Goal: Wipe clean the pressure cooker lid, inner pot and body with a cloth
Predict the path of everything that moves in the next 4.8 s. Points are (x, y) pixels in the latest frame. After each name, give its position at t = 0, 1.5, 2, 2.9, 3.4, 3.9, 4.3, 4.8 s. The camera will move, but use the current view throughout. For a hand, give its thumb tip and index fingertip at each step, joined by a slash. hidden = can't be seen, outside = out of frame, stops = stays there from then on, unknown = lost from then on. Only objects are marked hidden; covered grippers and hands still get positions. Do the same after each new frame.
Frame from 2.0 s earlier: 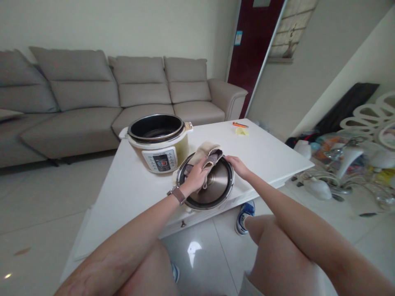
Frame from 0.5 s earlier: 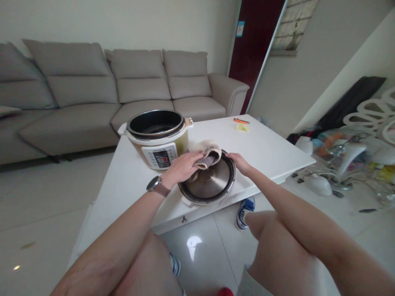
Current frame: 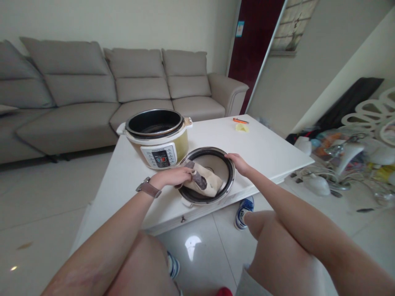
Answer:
beige cleaning cloth: (204, 180) (190, 155) (210, 174) (190, 151) (212, 179) (182, 148) (210, 165) (209, 165)
left hand: (190, 178)/(195, 182) (181, 152)/(184, 150) (207, 184)/(214, 183) (192, 155)/(194, 148) (209, 181)/(218, 177) (182, 150)/(184, 144) (213, 176)/(216, 172) unknown

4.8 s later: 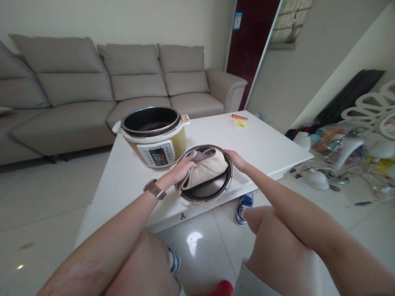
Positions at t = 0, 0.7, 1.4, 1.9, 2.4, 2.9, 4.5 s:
beige cleaning cloth: (207, 162) (206, 163) (208, 179) (175, 140) (206, 156) (209, 180) hidden

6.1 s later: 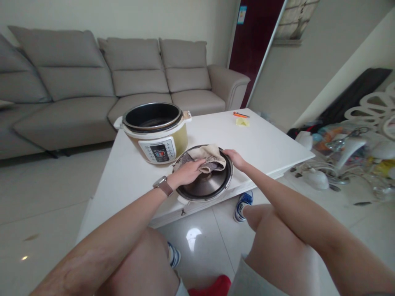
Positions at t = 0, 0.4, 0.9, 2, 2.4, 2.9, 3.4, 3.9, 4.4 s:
beige cleaning cloth: (206, 159) (208, 173) hidden (213, 178) (198, 164) (200, 162) (204, 186) (191, 157) (210, 165)
left hand: (205, 169)/(209, 164) (205, 176)/(213, 172) unknown

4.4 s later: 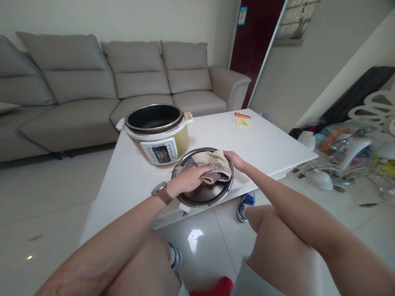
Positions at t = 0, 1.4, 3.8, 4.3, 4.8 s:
beige cleaning cloth: (211, 166) (202, 164) hidden hidden (98, 162)
round pressure cooker lid: (203, 178) (203, 177) (245, 147) stops
left hand: (206, 178)/(211, 178) (197, 173)/(205, 174) unknown
right hand: (220, 151)/(216, 157) (221, 153)/(219, 160) (268, 147)/(268, 149) (269, 144)/(268, 148) (224, 139)/(225, 135)

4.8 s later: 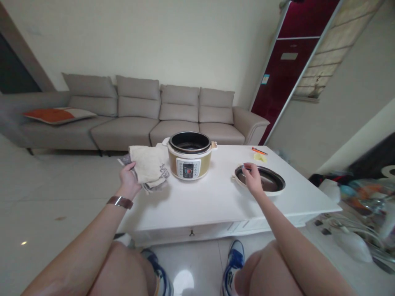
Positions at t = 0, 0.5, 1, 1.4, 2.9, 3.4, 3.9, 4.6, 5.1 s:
beige cleaning cloth: (148, 166) (160, 156) (161, 153) (160, 152) (170, 153) (203, 161) (196, 157) (196, 158) (192, 168)
gold and white pressure cooker body: (189, 156) (189, 156) (189, 156) (189, 153) (190, 177) hidden hidden (189, 173) (188, 173)
left hand: (137, 163)/(139, 157) (157, 153)/(159, 151) (159, 147)/(160, 144) (160, 148)/(160, 144) (176, 163)/(183, 164) (200, 165)/(204, 163) (187, 159)/(194, 154) (182, 160)/(194, 155) (178, 168)/(190, 168)
right hand: (244, 168)/(244, 166) (223, 158)/(222, 156) (221, 153)/(219, 152) (222, 150)/(220, 149) (222, 160)/(221, 162) unknown

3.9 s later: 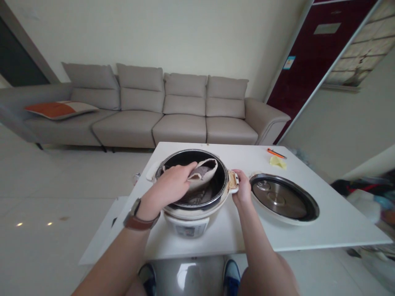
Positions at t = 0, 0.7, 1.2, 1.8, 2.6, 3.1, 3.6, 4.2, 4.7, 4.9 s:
beige cleaning cloth: (201, 175) (201, 178) (196, 192) (200, 192) (203, 191) (214, 189) (208, 177) (191, 191) (204, 180) (213, 189)
left hand: (189, 179)/(198, 170) (182, 182)/(198, 173) (176, 192)/(193, 189) (185, 194)/(194, 199) (189, 192)/(193, 198) (205, 195)/(205, 203) (198, 181)/(206, 182) (176, 190)/(182, 194) (192, 182)/(196, 184) (203, 193)/(208, 198)

